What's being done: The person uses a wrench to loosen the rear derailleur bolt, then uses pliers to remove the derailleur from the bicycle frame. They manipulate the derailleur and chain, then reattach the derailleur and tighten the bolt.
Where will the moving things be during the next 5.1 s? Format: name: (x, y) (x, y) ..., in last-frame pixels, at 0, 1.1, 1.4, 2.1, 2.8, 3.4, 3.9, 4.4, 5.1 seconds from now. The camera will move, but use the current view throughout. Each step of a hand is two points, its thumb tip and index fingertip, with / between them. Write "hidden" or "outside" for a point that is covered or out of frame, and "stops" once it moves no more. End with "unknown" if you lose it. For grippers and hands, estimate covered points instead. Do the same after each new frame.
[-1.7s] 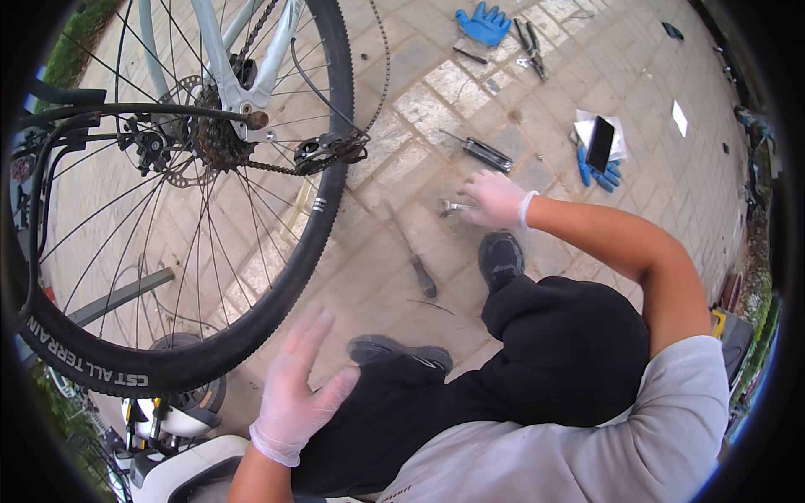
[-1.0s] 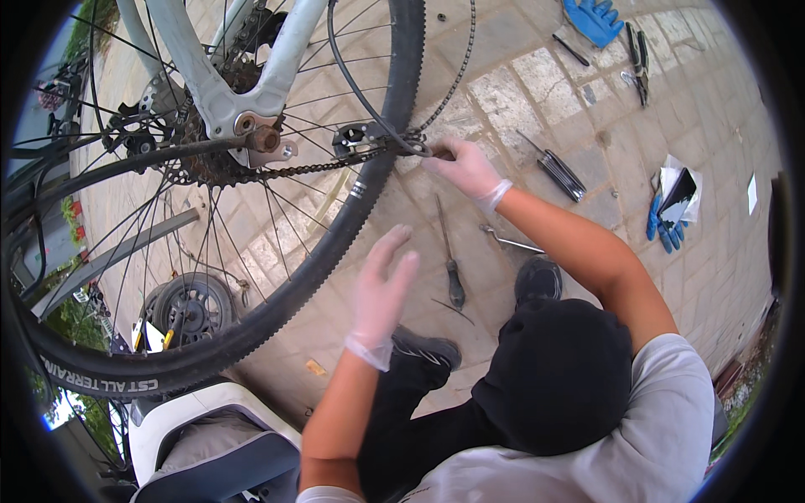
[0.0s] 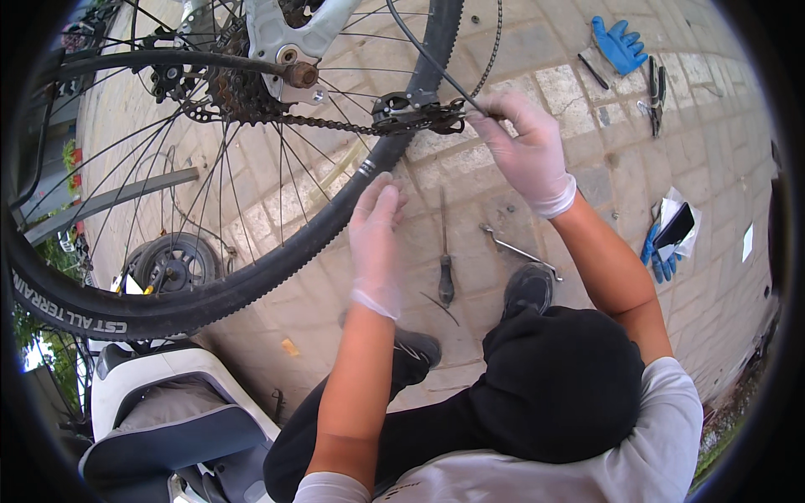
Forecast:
black rear derailleur: (418, 116) (479, 121) (478, 125) (447, 132) (398, 127) (396, 117) (415, 118) (440, 133) (402, 118)
left hand: (389, 186)/(386, 177) (439, 194)/(427, 175) (471, 197)/(458, 177) (472, 198)/(462, 182) (389, 178)/(375, 166) (394, 189)/(381, 173) (399, 190)/(385, 170) (379, 177)/(366, 161) (334, 183)/(317, 163)
right hand: (475, 119)/(474, 107) (538, 93)/(540, 70) (529, 101)/(533, 75) (500, 131)/(502, 110) (481, 144)/(482, 133) (415, 105)/(423, 88) (411, 120)/(415, 96) (432, 133)/(430, 104) (480, 63)/(477, 62)

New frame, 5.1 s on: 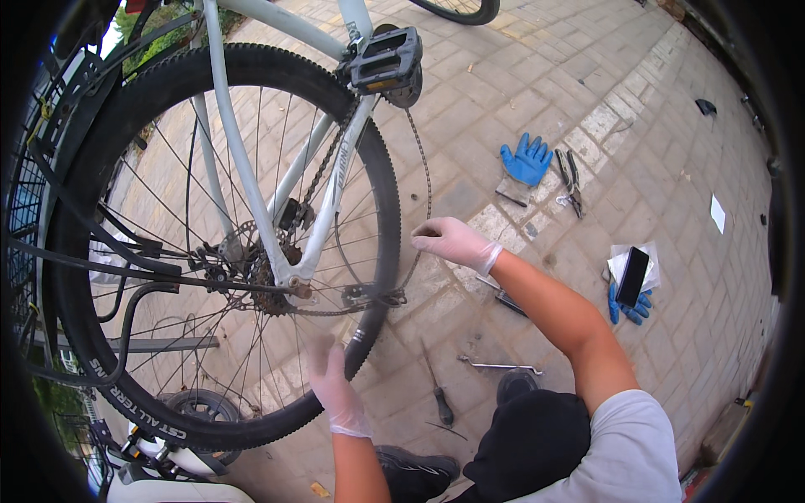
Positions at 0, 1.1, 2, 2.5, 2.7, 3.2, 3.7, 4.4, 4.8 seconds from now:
black rear derailleur: (374, 297) (374, 297) (371, 295) (392, 328) (401, 335) (404, 348) (401, 354) stops
left hand: (334, 348)/(321, 335) (367, 348)/(363, 336) (364, 345)/(358, 336) (365, 354)/(363, 347) (359, 357)/(359, 351) (348, 364)/(370, 345) (345, 369)/(381, 351) (346, 366)/(374, 342) (347, 369)/(383, 345)
right hand: (414, 243)/(416, 238) (429, 313)/(432, 297) (399, 297)/(403, 289) (426, 325)/(436, 329) (439, 336)/(445, 343) (442, 351)/(440, 357) (446, 347)/(440, 359) (458, 366)/(450, 372) (464, 366)/(453, 369)

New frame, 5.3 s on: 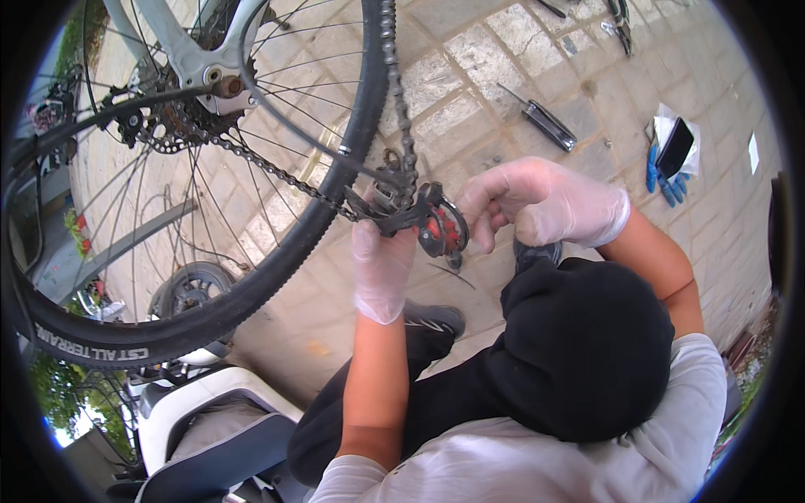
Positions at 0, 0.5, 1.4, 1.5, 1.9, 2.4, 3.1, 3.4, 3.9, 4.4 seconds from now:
black rear derailleur: (405, 209) (364, 238) (358, 254) (356, 255) (368, 245) (360, 241) (376, 245) (406, 242) (401, 233) (403, 218)
pliers with black and yellow handles: (621, 25) (621, 25) (621, 25) (621, 25) (621, 25) (621, 25) (617, 10) (602, 41) (528, 164) (515, 201)
left hand: (356, 224)/(379, 177) (346, 227)/(379, 195) (364, 260)/(398, 202) (356, 255)/(395, 202) (351, 256)/(391, 200) (325, 242)/(375, 207) (328, 253)/(374, 208) (340, 239)/(396, 198) (341, 233)/(403, 195) (348, 240)/(391, 194)
right hand: (505, 236)/(464, 229) (513, 272)/(491, 260) (487, 212)/(501, 208) (497, 217)/(506, 211) (505, 200)/(507, 198) (508, 196)/(510, 196) (618, 33)/(628, 42) unknown

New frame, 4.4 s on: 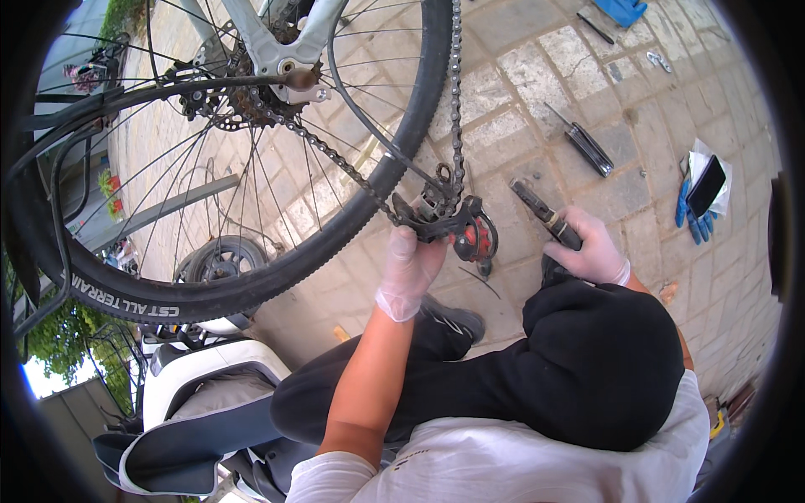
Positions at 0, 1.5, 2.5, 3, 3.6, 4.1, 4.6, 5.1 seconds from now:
black rear derailleur: (443, 220) (404, 233) (409, 231) (399, 237) (397, 203) (409, 219) stops
pliers with black and yellow handles: (548, 218) (527, 248) (512, 230) (517, 247) (507, 201) (538, 226) (598, 217) (598, 217)
left hand: (389, 233)/(434, 195) (382, 231)/(427, 201) (380, 227)/(413, 193) (403, 238)/(423, 210) (376, 210)/(401, 179) (373, 223)/(416, 193) (392, 221)/(402, 196) (423, 226)/(418, 205)
right hand: (552, 250)/(558, 231) (557, 289)/(554, 274) (537, 231)/(541, 214) (535, 284)/(530, 271) (512, 223)/(513, 215) (534, 233)/(540, 217) (452, 244)/(448, 259) (450, 242)/(447, 255)

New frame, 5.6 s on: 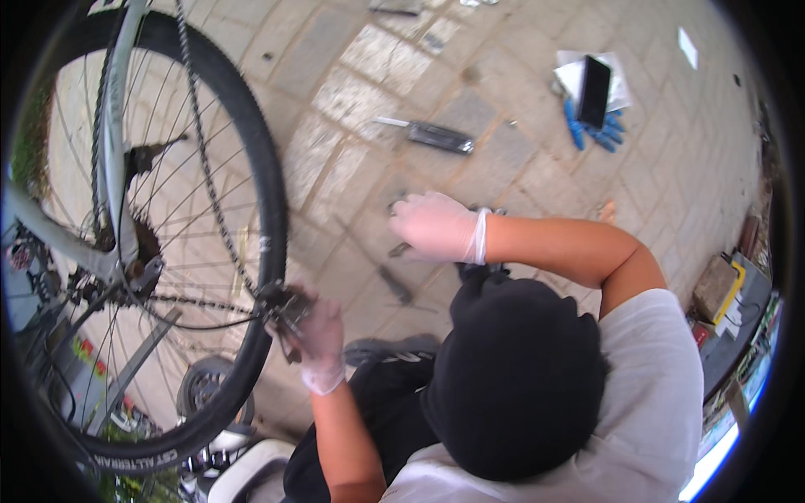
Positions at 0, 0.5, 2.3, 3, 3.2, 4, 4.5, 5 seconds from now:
black rear derailleur: (287, 314) (286, 311) (288, 248) (291, 243) (292, 244) (292, 242) (283, 244) (284, 244)
pliers with black and yellow handles: (410, 248) (431, 238) (406, 237) (403, 233) (399, 243) (384, 250) (380, 257) (381, 262)
left hand: (263, 325)/(284, 288) (266, 325)/(281, 284) (276, 273)/(267, 243) (284, 266)/(269, 243) (283, 267)/(269, 243) (386, 247)/(389, 224) (376, 242)/(382, 228) (392, 245)/(383, 233)
right hand: (405, 257)/(400, 239) (458, 245)/(459, 229) (428, 271)/(407, 261) (413, 265)/(415, 244) (407, 275)/(404, 253) (400, 279)/(398, 257) (432, 313)/(392, 234) (433, 306)/(390, 241)

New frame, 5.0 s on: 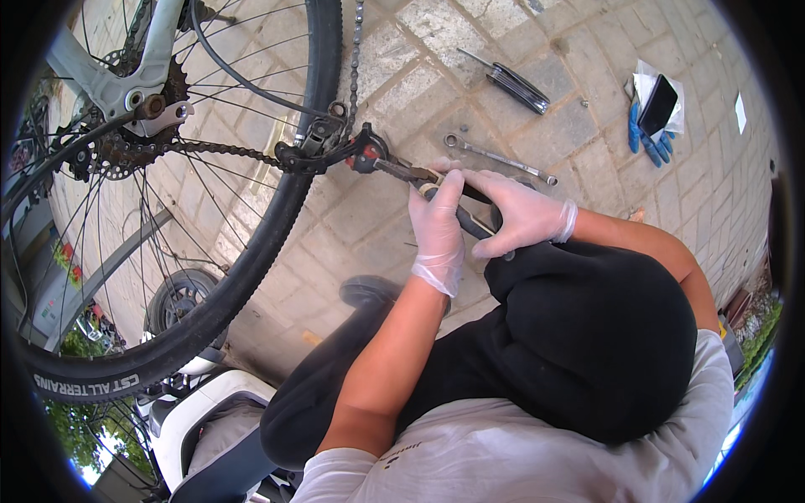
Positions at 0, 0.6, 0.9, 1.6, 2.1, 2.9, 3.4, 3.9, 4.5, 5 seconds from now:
pliers with black and yellow handles: (436, 189) (433, 189) (434, 187) (441, 185) (434, 158) (425, 157) (439, 164) (436, 174) (439, 179) (436, 188)
left hand: (453, 174)/(441, 162) (451, 172)/(442, 167) (448, 171)/(443, 164) (355, 162)/(358, 149) (348, 166)/(347, 153) (356, 168)/(353, 155) (354, 168)/(351, 153) (359, 170)/(358, 156) (363, 174)/(364, 159) (441, 158)/(440, 162)
right hand: (482, 250)/(451, 169) (482, 241)/(458, 186) (481, 241)/(458, 172) (485, 235)/(457, 189) (493, 209)/(455, 160) (473, 193)/(465, 172) (494, 201)/(459, 163) (485, 214)/(454, 179) (480, 215)/(464, 190) (465, 229)/(451, 207)

